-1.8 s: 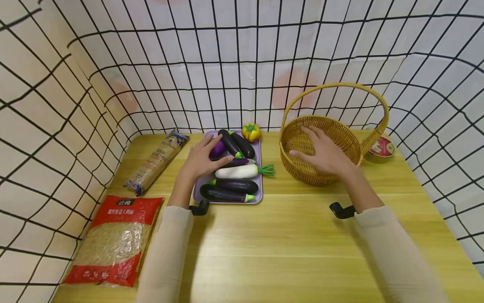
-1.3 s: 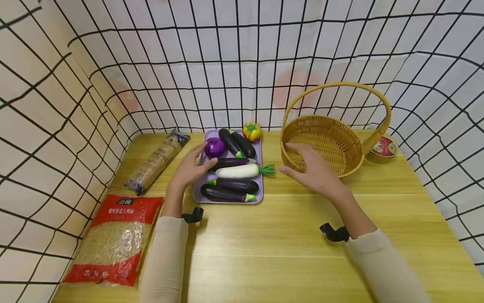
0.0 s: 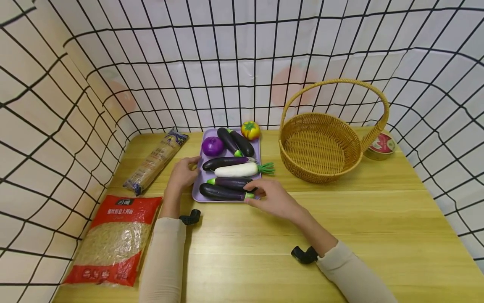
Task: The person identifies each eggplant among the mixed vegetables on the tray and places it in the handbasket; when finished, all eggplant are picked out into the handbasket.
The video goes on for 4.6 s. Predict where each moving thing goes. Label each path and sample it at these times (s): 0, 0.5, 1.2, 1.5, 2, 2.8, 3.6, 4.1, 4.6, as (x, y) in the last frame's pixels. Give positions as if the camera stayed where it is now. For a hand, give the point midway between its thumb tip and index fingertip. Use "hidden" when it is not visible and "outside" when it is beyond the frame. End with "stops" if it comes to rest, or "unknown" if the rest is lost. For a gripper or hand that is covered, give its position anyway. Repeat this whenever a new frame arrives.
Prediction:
dark eggplant with green stem: (225, 193) (224, 193) (226, 192) (235, 188) (260, 174) (309, 144) (312, 136) stops
right hand: (248, 195) (242, 199) (245, 192) (256, 187) (280, 176) (327, 146) (330, 137) (329, 136) (323, 138)

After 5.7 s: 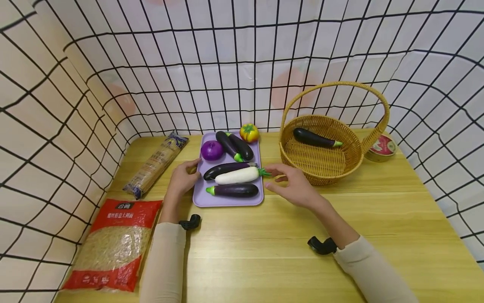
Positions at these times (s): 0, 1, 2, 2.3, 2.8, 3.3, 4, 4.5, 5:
purple eggplant with green stem: (234, 190) (234, 190) (240, 185) (252, 177) (284, 165) (310, 155) (314, 148) stops
right hand: (268, 178) (248, 188) (254, 184) (268, 176) (300, 166) (325, 157) (329, 149) (327, 146) (323, 146)

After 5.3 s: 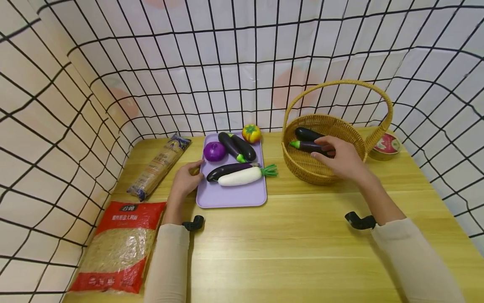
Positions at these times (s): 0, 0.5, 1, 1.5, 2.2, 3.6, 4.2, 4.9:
glossy dark eggplant with dark stem: (228, 169) (228, 169) (228, 169) (228, 169) (228, 171) (230, 176) (237, 169) (264, 160)
right hand: (316, 149) (281, 159) (262, 162) (255, 161) (249, 164) (245, 174) (251, 168) (279, 161)

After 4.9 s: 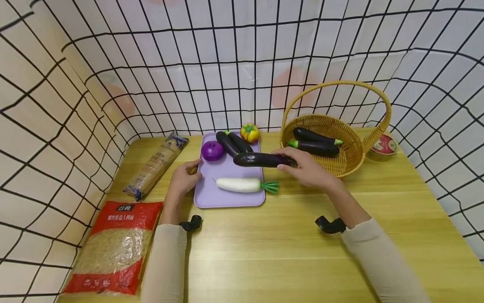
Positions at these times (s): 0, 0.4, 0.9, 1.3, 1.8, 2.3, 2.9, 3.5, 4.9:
glossy dark eggplant with dark stem: (263, 160) (292, 154) (317, 149) (315, 152) (313, 154) stops
right hand: (278, 161) (307, 154) (329, 150) (327, 152) (325, 155) (323, 151) (291, 152) (261, 155) (240, 159)

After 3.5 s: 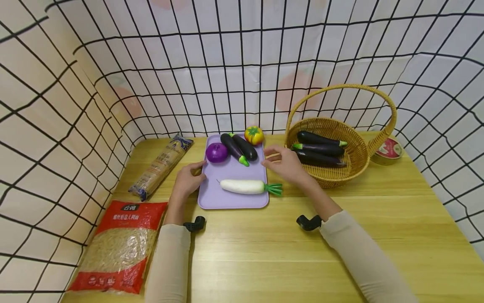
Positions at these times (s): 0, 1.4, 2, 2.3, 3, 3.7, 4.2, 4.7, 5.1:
dark eggplant with bright green stem: (233, 149) (233, 149) (231, 148) (231, 148) (240, 156) (245, 154) (251, 156) (280, 154) (309, 152)
right hand: (266, 157) (244, 161) (243, 158) (244, 160) (254, 164) (259, 158) (269, 159) (299, 156) (328, 157)

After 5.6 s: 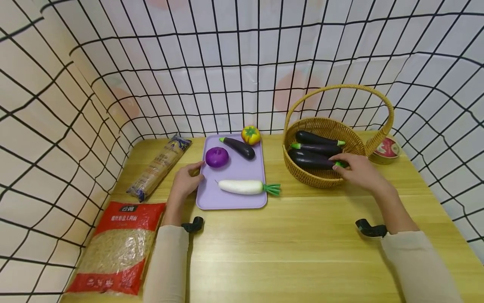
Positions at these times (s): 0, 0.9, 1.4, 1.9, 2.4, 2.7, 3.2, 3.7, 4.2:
right hand: (334, 163) (324, 159) (299, 154) (267, 155) (257, 152) (255, 151) (250, 149) (248, 149) (253, 150)

